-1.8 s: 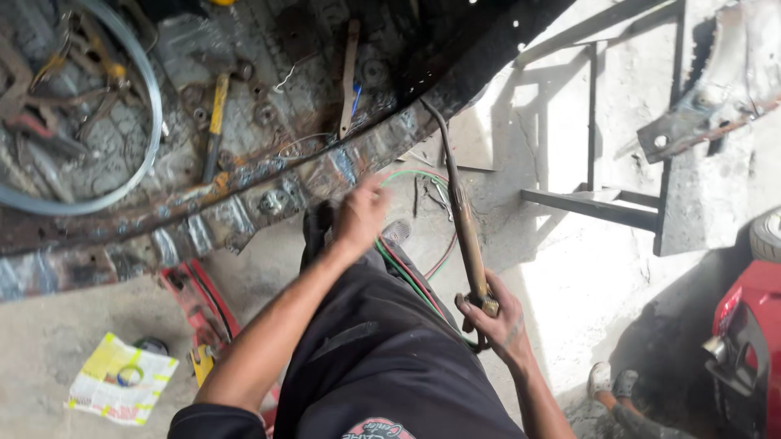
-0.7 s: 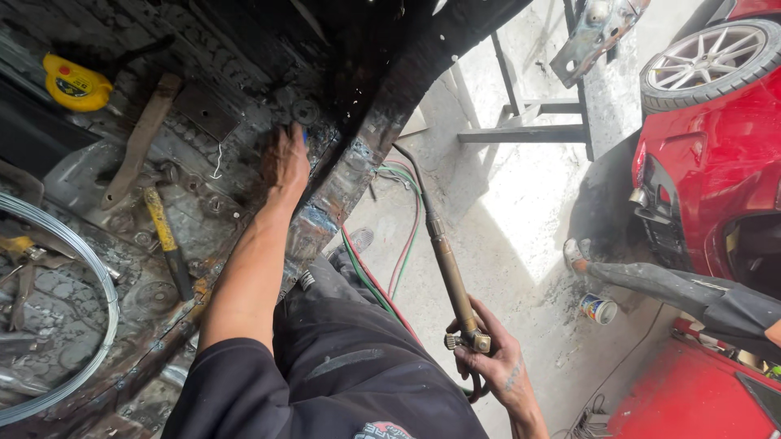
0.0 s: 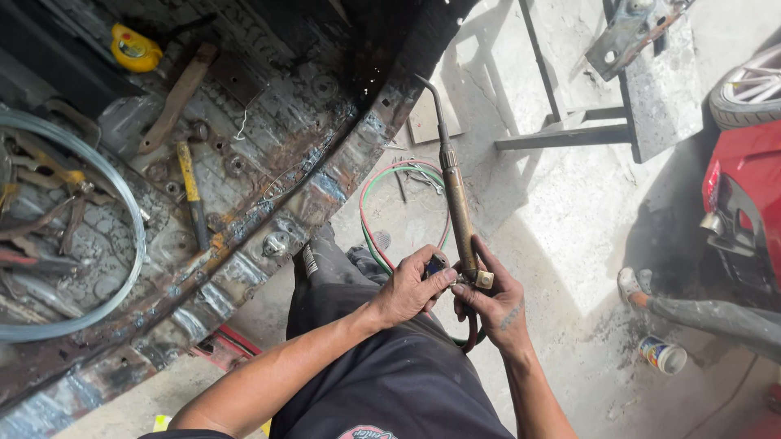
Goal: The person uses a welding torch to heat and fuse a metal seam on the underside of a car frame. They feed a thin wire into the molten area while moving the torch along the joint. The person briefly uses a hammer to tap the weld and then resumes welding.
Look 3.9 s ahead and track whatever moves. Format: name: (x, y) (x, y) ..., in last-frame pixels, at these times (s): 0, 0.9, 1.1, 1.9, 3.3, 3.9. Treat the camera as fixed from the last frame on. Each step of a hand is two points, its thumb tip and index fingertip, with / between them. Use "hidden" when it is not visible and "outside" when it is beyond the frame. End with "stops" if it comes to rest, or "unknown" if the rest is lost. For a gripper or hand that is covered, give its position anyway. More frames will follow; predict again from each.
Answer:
brass gas welding torch: (455, 195) (465, 211) (458, 213) (454, 279) (463, 283) (519, 312)
blue lighter: (434, 266) (459, 293) (455, 293) (365, 228) (374, 241) (328, 268)
left hand: (454, 272)/(447, 274) (473, 288)/(465, 289) (468, 288)/(460, 292) (347, 206)/(361, 191) (359, 219)/(375, 222) (336, 256)/(325, 251)
right hand: (458, 288)/(475, 240) (480, 302)/(490, 249) (476, 302)/(485, 249) (508, 368)/(497, 314) (511, 372)/(501, 319) (546, 407)/(548, 348)

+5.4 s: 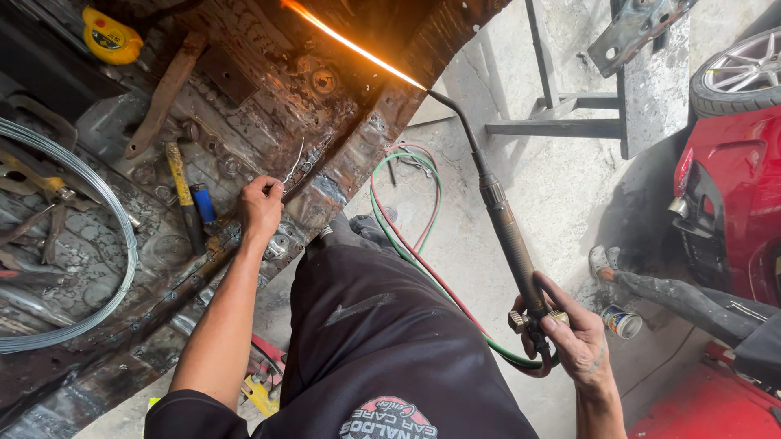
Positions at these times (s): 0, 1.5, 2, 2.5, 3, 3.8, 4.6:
brass gas welding torch: (504, 226) (508, 181) (492, 207) (503, 220) (480, 212) (413, 174) (388, 180)
short bent filler wire: (295, 162) (345, 205) (295, 165) (288, 128) (269, 117) (306, 134) (311, 130)
left hand: (281, 181)/(281, 184) (315, 229)/(319, 230) (283, 200)/(287, 202) (306, 183)/(304, 182) (272, 182)/(271, 182) (309, 187)/(311, 187) (315, 183)/(317, 186)
right hand: (545, 319)/(538, 276) (544, 272)/(537, 224) (555, 303)/(529, 257) (518, 323)/(520, 283) (500, 316)/(501, 275) (434, 241)/(434, 211) (419, 236)/(413, 210)

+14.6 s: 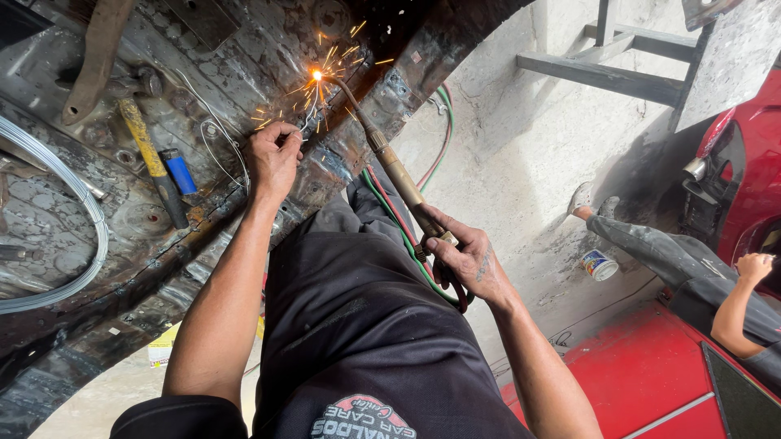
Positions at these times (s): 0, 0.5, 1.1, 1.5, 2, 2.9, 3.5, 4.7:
brass gas welding torch: (393, 165) (392, 164) (392, 164) (392, 164) (392, 164) (481, 168) (497, 144) (466, 83)
short bent filler wire: (314, 105) (312, 104) (312, 104) (312, 104) (312, 104) (301, 105) (324, 141) (318, 122)
left hand: (300, 130)/(303, 132) (301, 131)/(304, 132) (301, 128)/(305, 128) (303, 128)/(305, 128) (303, 127)/(306, 128) (293, 144)/(293, 138) (329, 173)/(325, 168) (316, 146)/(316, 141)
right hand: (428, 243)/(422, 207) (428, 242)/(422, 208) (428, 241)/(422, 206) (429, 241)/(423, 206) (427, 242)/(421, 207) (514, 284)/(513, 212) (567, 230)/(543, 169) (570, 121)/(525, 86)

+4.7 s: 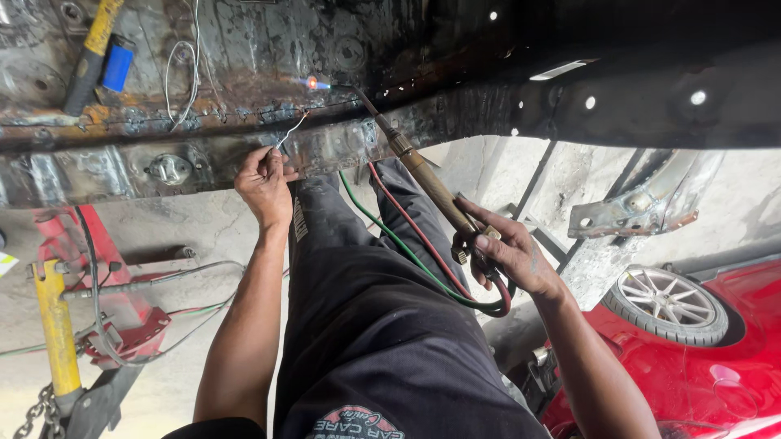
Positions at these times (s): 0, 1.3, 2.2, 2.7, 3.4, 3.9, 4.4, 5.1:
brass gas welding torch: (422, 172) (404, 149) (405, 151) (406, 152) (406, 152) (406, 152) (420, 161) (453, 185)
short bent filler wire: (290, 130) (304, 107) (304, 108) (304, 107) (304, 107) (305, 106) (308, 101) (305, 108)
left hand: (275, 147)/(278, 144) (297, 126)/(300, 125) (296, 128)/(298, 126) (296, 128)/(298, 124) (297, 124)/(298, 120) (299, 124)/(302, 121) (300, 117)/(300, 116) (188, 96)/(187, 95)
right hand: (478, 241)/(461, 203) (453, 198)/(435, 172) (453, 199)/(434, 172) (453, 200)/(436, 173) (454, 200)/(435, 174) (454, 203)/(437, 175) (467, 214)/(450, 183) (503, 263)/(490, 224)

